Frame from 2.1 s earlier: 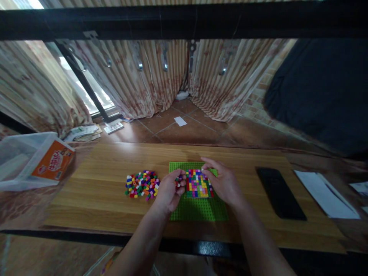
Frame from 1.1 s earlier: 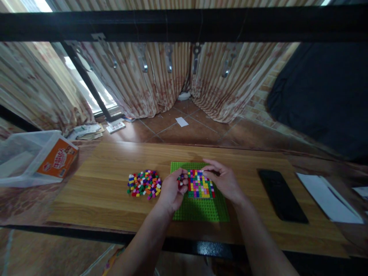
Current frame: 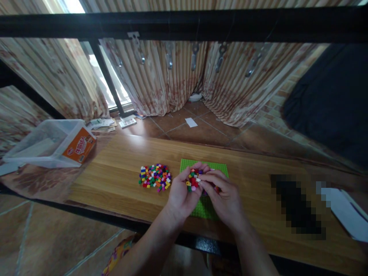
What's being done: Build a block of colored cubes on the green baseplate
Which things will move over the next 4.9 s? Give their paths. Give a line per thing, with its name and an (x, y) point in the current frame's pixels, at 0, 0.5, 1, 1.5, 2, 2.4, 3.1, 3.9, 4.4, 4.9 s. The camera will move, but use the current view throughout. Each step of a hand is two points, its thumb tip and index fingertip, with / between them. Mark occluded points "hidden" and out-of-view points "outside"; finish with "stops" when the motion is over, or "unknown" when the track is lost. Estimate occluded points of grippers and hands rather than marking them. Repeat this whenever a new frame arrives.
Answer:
small white cube: (198, 180) (221, 168) (216, 170) (215, 170) hidden hidden hidden hidden hidden hidden
small pink cube: hidden hidden hidden hidden hidden (199, 177) (226, 165) (217, 170) (216, 170) hidden
left hand: (192, 168)/(200, 165) (186, 171)/(191, 170) (187, 171)/(192, 170) (187, 170)/(193, 170) (185, 167)/(193, 167) (185, 166)/(195, 164) (187, 170)/(192, 168) (188, 172)/(193, 171) (189, 171)/(194, 171) (185, 167)/(193, 166)
right hand: (202, 182)/(196, 180) (223, 170)/(221, 170) (219, 170)/(215, 171) (218, 170)/(214, 172) (215, 172)/(210, 171) (203, 175)/(197, 170) (227, 166)/(225, 165) (218, 170)/(216, 170) (216, 171)/(215, 170) (230, 165)/(230, 162)

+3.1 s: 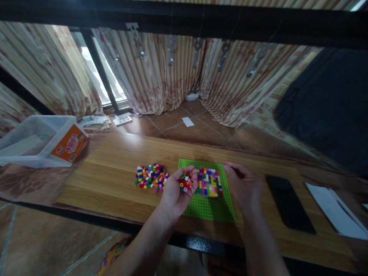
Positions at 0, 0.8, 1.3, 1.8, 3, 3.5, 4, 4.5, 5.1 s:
small pink cube: (224, 165) (215, 171) (214, 170) hidden hidden hidden hidden hidden hidden
right hand: (226, 166)/(223, 166) (216, 170)/(214, 170) (214, 171)/(213, 170) (228, 166)/(228, 162) (226, 169)/(225, 167) (223, 172)/(217, 170) (221, 172)/(217, 166) (219, 170)/(218, 163) (225, 166)/(224, 162)

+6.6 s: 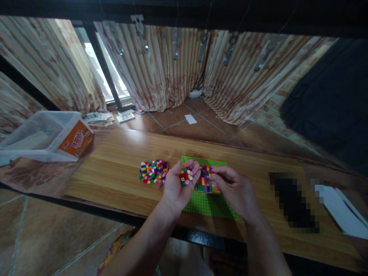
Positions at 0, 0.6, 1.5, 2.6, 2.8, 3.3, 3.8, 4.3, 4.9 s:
handful of small colored cubes: (186, 176) (185, 178) (183, 178) (187, 178) (188, 179) (190, 182) (192, 184) (191, 182) (188, 182)
small white cube: hidden hidden hidden (189, 172) (190, 173) (196, 171) (200, 171) (210, 169) (209, 173)
left hand: (182, 162)/(190, 162) (183, 164)/(189, 167) (181, 164)/(187, 166) (182, 162)/(193, 161) (186, 164)/(194, 163) (194, 169)/(198, 169) (199, 169)/(200, 174) (196, 169)/(199, 174) (193, 170)/(196, 172)
right hand: (212, 176)/(210, 173) (210, 172)/(204, 173) (208, 166)/(214, 161) (195, 175)/(189, 169) (195, 176)/(187, 169) (199, 174)/(196, 171) (202, 173)/(199, 168) (212, 171)/(210, 170) (209, 171)/(209, 170)

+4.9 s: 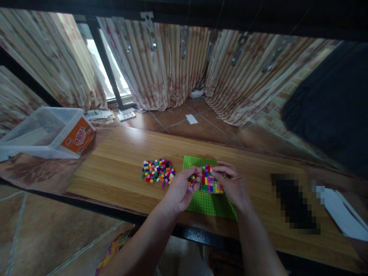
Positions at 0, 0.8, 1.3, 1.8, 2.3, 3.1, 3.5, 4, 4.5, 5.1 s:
handful of small colored cubes: (191, 181) (191, 180) (191, 180) (195, 180) (200, 184) (194, 180) stops
small yellow cube: hidden hidden hidden (205, 172) (208, 173) (230, 167) (220, 170) (214, 171) hidden hidden
left hand: (196, 169)/(199, 171) (191, 165)/(199, 167) (189, 162)/(199, 166) (197, 166)/(203, 171) (211, 171)/(208, 180) (200, 169)/(201, 175) stops
right hand: (212, 171)/(212, 170) (212, 171)/(216, 162) (195, 184)/(191, 177) (208, 174)/(204, 171) (209, 174)/(207, 174) (231, 168)/(233, 166) (222, 171)/(220, 169) (216, 173)/(210, 166) (220, 170)/(219, 166) (213, 167)/(214, 165)

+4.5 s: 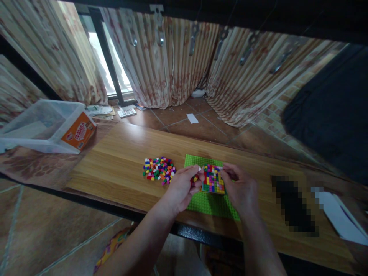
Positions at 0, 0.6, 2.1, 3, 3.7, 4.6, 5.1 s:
small white cube: (200, 169) (200, 169) (227, 169) (216, 172) hidden hidden hidden
small pink cube: hidden hidden hidden hidden (208, 175) (221, 168) (235, 168)
left hand: (202, 167)/(202, 174) (202, 168)/(203, 174) (208, 169)/(213, 178) (195, 165)/(203, 170) (191, 161)/(203, 162) (194, 162)/(206, 163) (191, 161)/(200, 161)
right hand: (223, 170)/(221, 166) (215, 167)/(215, 165) (228, 170)/(226, 170) (216, 172)/(218, 167) (215, 173)/(210, 170) (224, 170)/(220, 170) (234, 169)/(234, 166)

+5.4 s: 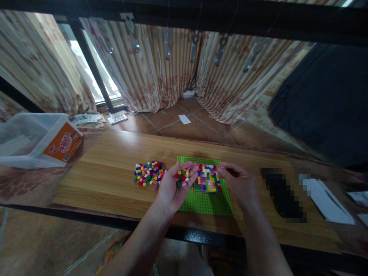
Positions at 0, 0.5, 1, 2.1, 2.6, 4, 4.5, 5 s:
small pink cube: (219, 168) (218, 167) (211, 169) hidden hidden hidden hidden hidden
right hand: (217, 168)/(219, 165) (219, 168)/(216, 166) (213, 169)/(209, 170) (216, 164)/(216, 161) (209, 165)/(208, 165) (220, 169)/(219, 171) (213, 168)/(211, 171) (218, 167)/(217, 168)

